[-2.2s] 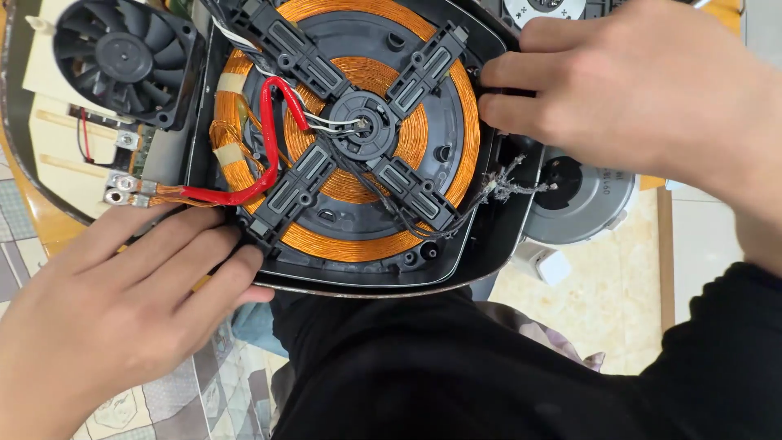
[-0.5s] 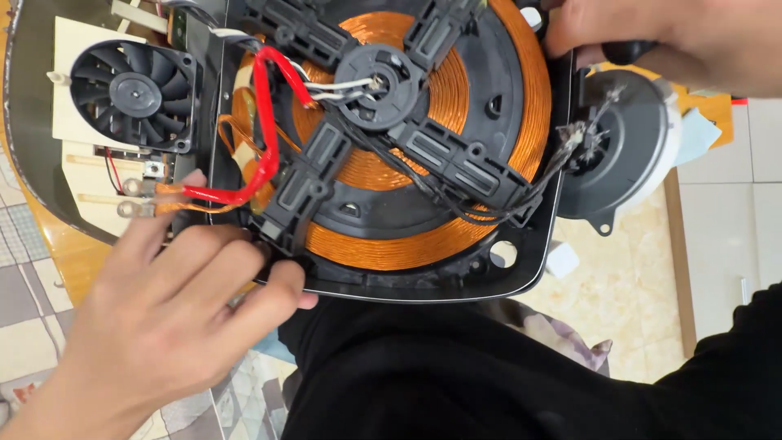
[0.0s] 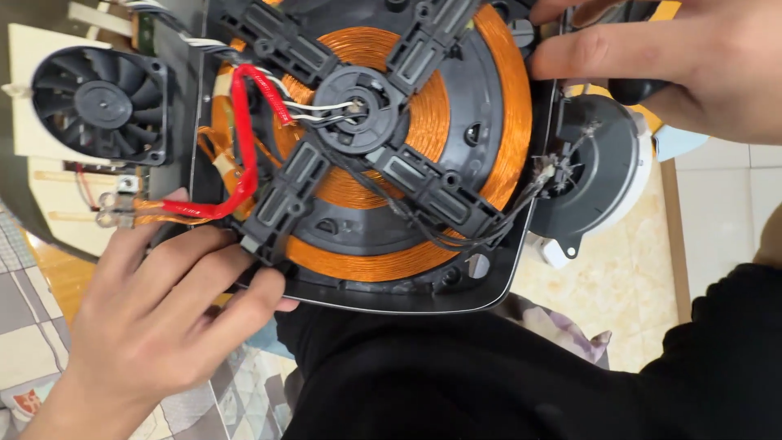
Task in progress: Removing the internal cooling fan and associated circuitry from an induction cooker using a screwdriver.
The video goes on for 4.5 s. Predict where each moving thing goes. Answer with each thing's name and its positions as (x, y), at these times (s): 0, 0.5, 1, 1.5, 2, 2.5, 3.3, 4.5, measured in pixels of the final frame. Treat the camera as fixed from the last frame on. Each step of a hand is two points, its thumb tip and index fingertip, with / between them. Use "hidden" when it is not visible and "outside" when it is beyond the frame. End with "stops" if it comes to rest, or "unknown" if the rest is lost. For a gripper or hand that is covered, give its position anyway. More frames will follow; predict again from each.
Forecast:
black housing with copper induction coil: (357, 115) (341, 113) (312, 108) (301, 119) (292, 121) (311, 118) (316, 112) (320, 107)
round gray and white cord reel: (584, 169) (593, 163) (591, 135) (554, 175) (552, 173) (571, 170) (583, 171) (582, 172)
black-handled screwdriver: (635, 89) (610, 182) (589, 256) hidden hidden hidden hidden hidden
left hand: (290, 287)/(258, 285) (295, 292)/(263, 284) (266, 286)/(255, 278) (243, 284)/(248, 288) (247, 292)/(245, 287) (273, 290)/(243, 293) (276, 283)/(243, 293) (281, 286)/(248, 284)
right hand: (580, 78)/(544, 62) (547, 335)/(555, 305) (537, 215)/(542, 217) (568, 181)/(558, 140) (564, 137)/(561, 106) (554, 115)/(556, 96) (518, 95)/(523, 119) (543, 111)/(531, 87)

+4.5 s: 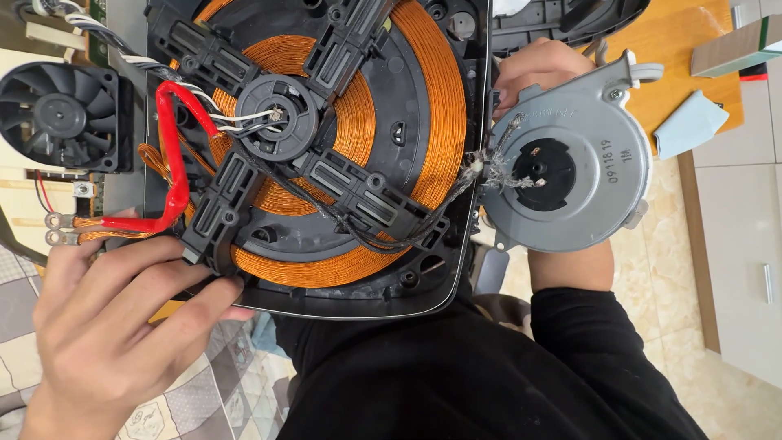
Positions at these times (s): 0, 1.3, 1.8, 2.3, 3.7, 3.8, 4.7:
round gray and white cord reel: (565, 169) (551, 173) (552, 174) (553, 171) (553, 177) (552, 176) (545, 181)
right hand: (516, 111)/(502, 87) (511, 95)/(515, 102) (505, 56)/(510, 94) (519, 83)/(522, 95) (566, 74)/(560, 72) (501, 90)/(511, 101) (501, 90)/(507, 99)

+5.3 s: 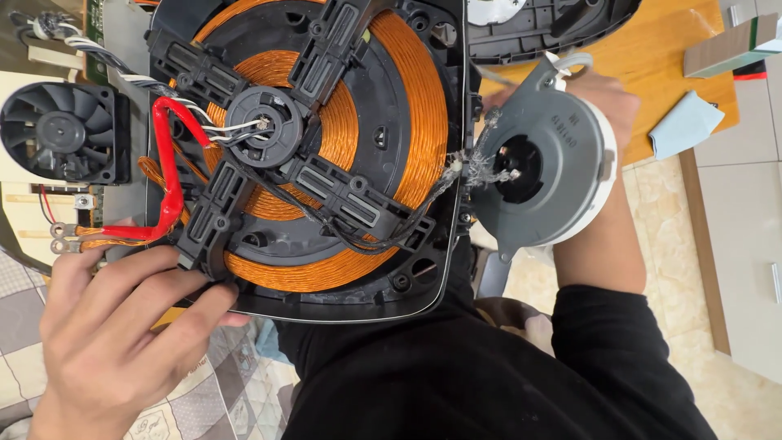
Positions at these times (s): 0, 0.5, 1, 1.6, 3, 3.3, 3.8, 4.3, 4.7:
black housing with copper induction coil: (269, 130) (267, 139) (257, 156) (240, 140) (247, 73) (236, 57) (237, 63) stops
round gray and white cord reel: (544, 166) (519, 166) (513, 181) (518, 168) (529, 71) (542, 52) (539, 51) (543, 65) (549, 73)
black-handled screwdriver: hidden hidden hidden hidden (528, 233) (530, 225) (515, 217) (523, 213) (538, 210)
left hand: (239, 291)/(212, 310) (244, 314)/(219, 307) (239, 314)/(233, 299) (203, 304)/(212, 289) (211, 297)/(211, 261) (191, 282)/(190, 248) (191, 288)/(184, 251) (187, 289)/(186, 251) (195, 284)/(196, 252)

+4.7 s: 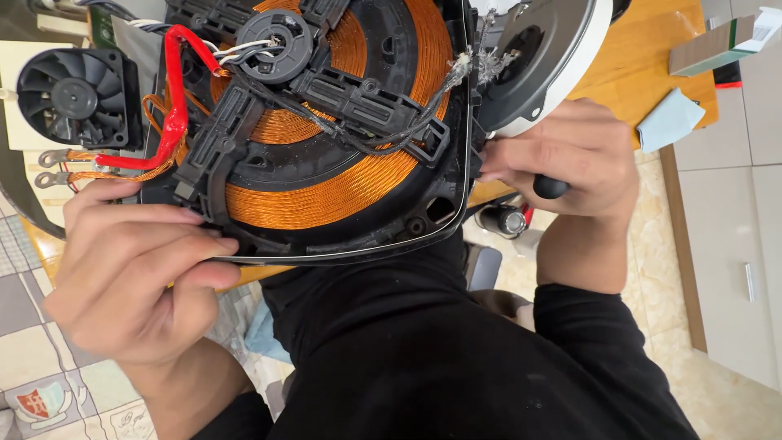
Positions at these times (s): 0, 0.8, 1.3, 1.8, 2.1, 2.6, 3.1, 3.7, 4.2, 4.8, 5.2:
black housing with copper induction coil: (281, 71) (283, 73) (296, 88) (296, 83) (299, 77) (306, 75) (328, 70) (329, 95) (360, 87) (366, 86) (362, 62)
cooling fan and circuit board assembly: (73, 110) (73, 110) (73, 110) (73, 110) (73, 110) (73, 110) (99, 114) (163, 233) (163, 233) (190, 225) (109, 179)
round gray and white cord reel: (540, 55) (541, 74) (549, 82) (548, 76) (549, 69) (551, 63) (539, 59) outside outside outside outside
black-handled screwdriver: (550, 186) (625, 210) (614, 200) (601, 187) (592, 179) (479, 269) (483, 279) (562, 160) (577, 151) (580, 153) (606, 127)
dark oval cooker outer shell: (134, 153) (134, 153) (134, 153) (134, 153) (134, 153) (134, 153) (172, 124) (267, 184) stops
left hand: (226, 269)/(224, 247) (228, 263)/(227, 247) (247, 271)/(244, 256) (244, 269)/(247, 239) (237, 266)/(230, 239) (121, 253)/(52, 206) (172, 281)/(101, 222) (255, 360)/(165, 318) (264, 334)/(227, 194) (286, 354)/(231, 234) (225, 368)/(194, 210)
right hand: (496, 161)/(490, 163) (538, 186)/(529, 170) unknown

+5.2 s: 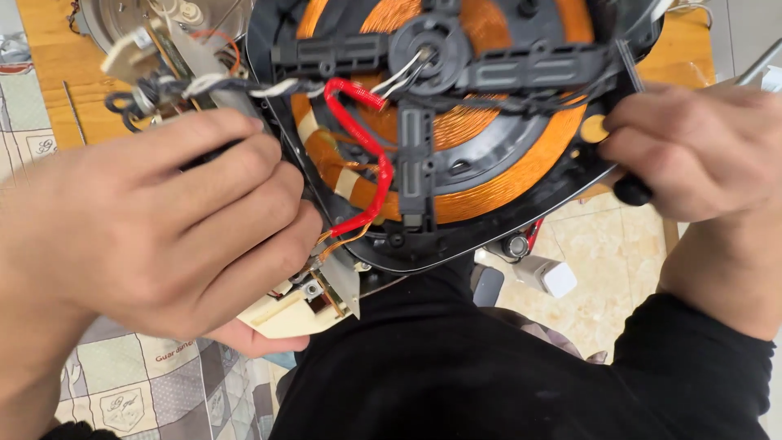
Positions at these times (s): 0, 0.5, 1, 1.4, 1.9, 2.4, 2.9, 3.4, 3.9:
black housing with copper induction coil: (430, 66) (488, 42) (484, 44) (481, 47) (485, 45) (478, 57) (475, 49) (485, 43) (490, 42)
cooling fan and circuit board assembly: (226, 177) (325, 152) (335, 123) (333, 127) (323, 130) (330, 135) (311, 140) (270, 84) (216, 141)
black-handled screwdriver: (633, 189) (664, 120) (636, 125) (641, 122) (634, 123) (626, 125) (624, 119) (619, 134) (621, 125)
left hand: (314, 346)/(287, 210) (386, 295)/(370, 125) (421, 267)/(385, 152) (409, 233)/(389, 151) (342, 244)/(367, 175) (449, 259)/(378, 182) (401, 206)/(372, 218) (316, 155)/(307, 166) (180, 175)/(181, 155)
right hand: (620, 154)/(615, 138) (651, 75)/(667, 64) (643, 58)/(630, 76) (651, 82)/(627, 91) (657, 66)/(633, 87) (632, 73)/(619, 94) (639, 78)/(619, 90) (646, 96)/(619, 104) (634, 87)/(619, 98)

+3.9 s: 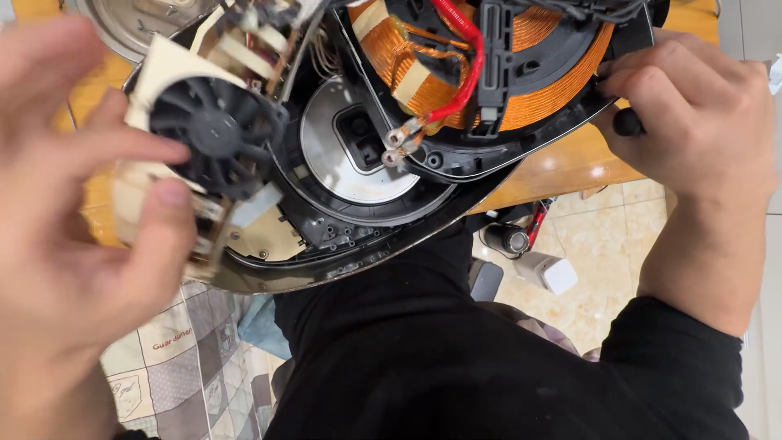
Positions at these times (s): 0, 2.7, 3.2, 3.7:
cooling fan and circuit board assembly: (210, 132) (243, 65) (240, 55) (262, 43)
left hand: (170, 165)/(171, 145) (177, 99)/outside (180, 79)/(136, 0) (200, 60)/outside

